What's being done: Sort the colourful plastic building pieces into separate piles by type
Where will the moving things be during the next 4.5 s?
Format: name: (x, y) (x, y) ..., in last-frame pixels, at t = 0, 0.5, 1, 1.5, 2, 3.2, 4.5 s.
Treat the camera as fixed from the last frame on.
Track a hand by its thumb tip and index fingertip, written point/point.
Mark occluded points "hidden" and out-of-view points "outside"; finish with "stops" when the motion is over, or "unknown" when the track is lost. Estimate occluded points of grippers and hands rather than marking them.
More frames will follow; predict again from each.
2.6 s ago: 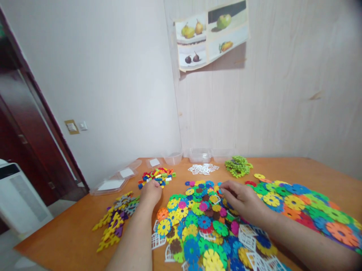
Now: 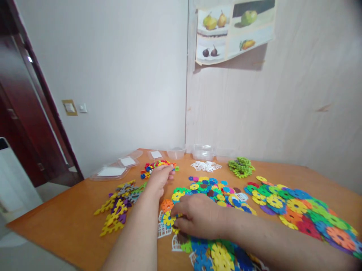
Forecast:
small white lattice piece: hidden (165, 230) (201, 205) (209, 173) hidden hidden hidden
left hand: (174, 166)/(174, 169) (171, 164)/(171, 168) (177, 169)/(176, 173) (182, 176)/(178, 182) (178, 180)/(178, 183) (183, 177)/(180, 183) (192, 180)/(188, 185)
right hand: (179, 221)/(176, 220) (165, 241)/(167, 225) (204, 207)/(201, 204) (210, 174)/(212, 173) (221, 178)/(221, 179) (250, 186)/(251, 186) (240, 196)/(238, 198)

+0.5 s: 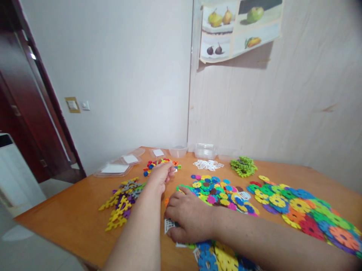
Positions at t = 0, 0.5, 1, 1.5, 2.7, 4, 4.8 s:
small white lattice piece: (169, 226) (204, 202) (211, 172) hidden hidden hidden hidden
left hand: (174, 162)/(174, 166) (180, 167)/(179, 171) (184, 174)/(181, 180) (181, 178)/(180, 181) (186, 175)/(183, 181) (194, 178)/(191, 182) (197, 179)/(193, 183)
right hand: (170, 236)/(170, 222) (207, 204)/(204, 202) (213, 172)/(215, 171) (224, 176)/(224, 178) (253, 184)/(254, 184) (243, 195)/(241, 196) outside/(250, 223)

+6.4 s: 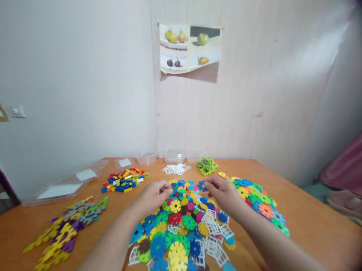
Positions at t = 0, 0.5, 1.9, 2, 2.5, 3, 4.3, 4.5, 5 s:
blue flower-shaped disc: (203, 186) (238, 182) hidden hidden hidden hidden hidden hidden hidden
red flower-shaped disc: (175, 218) (175, 218) (175, 218) (175, 218) (175, 218) (176, 216) (186, 206) (191, 203) (230, 182)
left hand: (173, 190)/(171, 195) (174, 198)/(173, 198) (179, 189)/(178, 193) (179, 191)/(177, 194) (182, 215)/(181, 210) (177, 221)/(179, 214) (186, 197)/(184, 206) (190, 199)/(190, 203) (174, 184)/(173, 189)
right hand: (206, 184)/(203, 188) (241, 178)/(240, 175) (230, 177)/(226, 176) (237, 177)/(234, 176) (200, 216)/(199, 212) (195, 215)/(197, 223) (194, 206)/(191, 208) (198, 200)/(196, 206) (234, 181)/(232, 183)

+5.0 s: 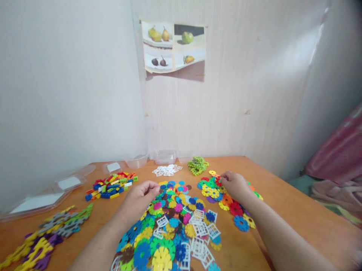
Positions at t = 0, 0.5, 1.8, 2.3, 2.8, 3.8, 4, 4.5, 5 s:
left hand: (160, 188)/(160, 193) (166, 199)/(168, 201) (172, 212)/(170, 214) (176, 213)/(174, 214) (165, 203)/(165, 207) (167, 212)/(168, 211) (149, 188)/(150, 186) (105, 184)/(105, 184) (106, 187)/(107, 186)
right hand: (223, 180)/(221, 182) (217, 180)/(215, 181) (194, 200)/(195, 204) (194, 201)/(194, 206) (193, 199)/(195, 205) (191, 196)/(191, 202) (191, 195)/(190, 199) stops

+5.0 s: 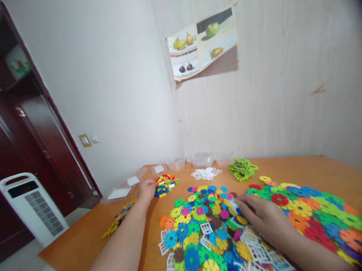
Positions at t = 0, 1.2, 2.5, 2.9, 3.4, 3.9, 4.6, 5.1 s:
green flower-shaped disc: hidden hidden (224, 215) (222, 209) (269, 187) hidden hidden hidden
left hand: (156, 185)/(156, 184) (199, 193)/(199, 198) (221, 214)/(223, 218) (217, 210)/(224, 205) (219, 208)/(223, 209) (219, 212)/(224, 211) (216, 214)/(220, 212) (215, 211)/(218, 212)
right hand: (239, 203)/(238, 208) (249, 216)/(251, 222) (233, 217)/(223, 213) (231, 215)/(223, 207) (274, 182)/(281, 194) (270, 188)/(271, 192) (239, 217)/(238, 221) (262, 215)/(268, 224)

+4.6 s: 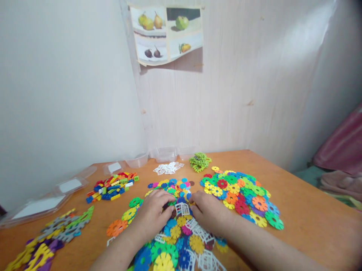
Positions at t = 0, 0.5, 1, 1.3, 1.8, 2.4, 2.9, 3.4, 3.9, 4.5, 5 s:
green flower-shaped disc: hidden hidden hidden hidden hidden (159, 195) (158, 195) (157, 191) (215, 172) hidden hidden
left hand: (173, 207)/(178, 205) (172, 205)/(176, 205) (165, 198)/(170, 198) (149, 190)/(153, 188) (150, 191)/(155, 188) (155, 200)/(159, 187) (152, 198)/(158, 193) (155, 192)/(158, 189) (150, 189)/(153, 189) (150, 193)/(155, 191) (157, 201)/(161, 193)
right hand: (193, 206)/(192, 209) (211, 200)/(214, 206) (199, 191)/(197, 196) (187, 182)/(186, 180) (173, 187)/(176, 195) (166, 193)/(158, 186) (162, 191)/(158, 187) (161, 190)/(159, 191) (217, 166)/(216, 167) (220, 169)/(220, 165) (201, 175)/(200, 175)

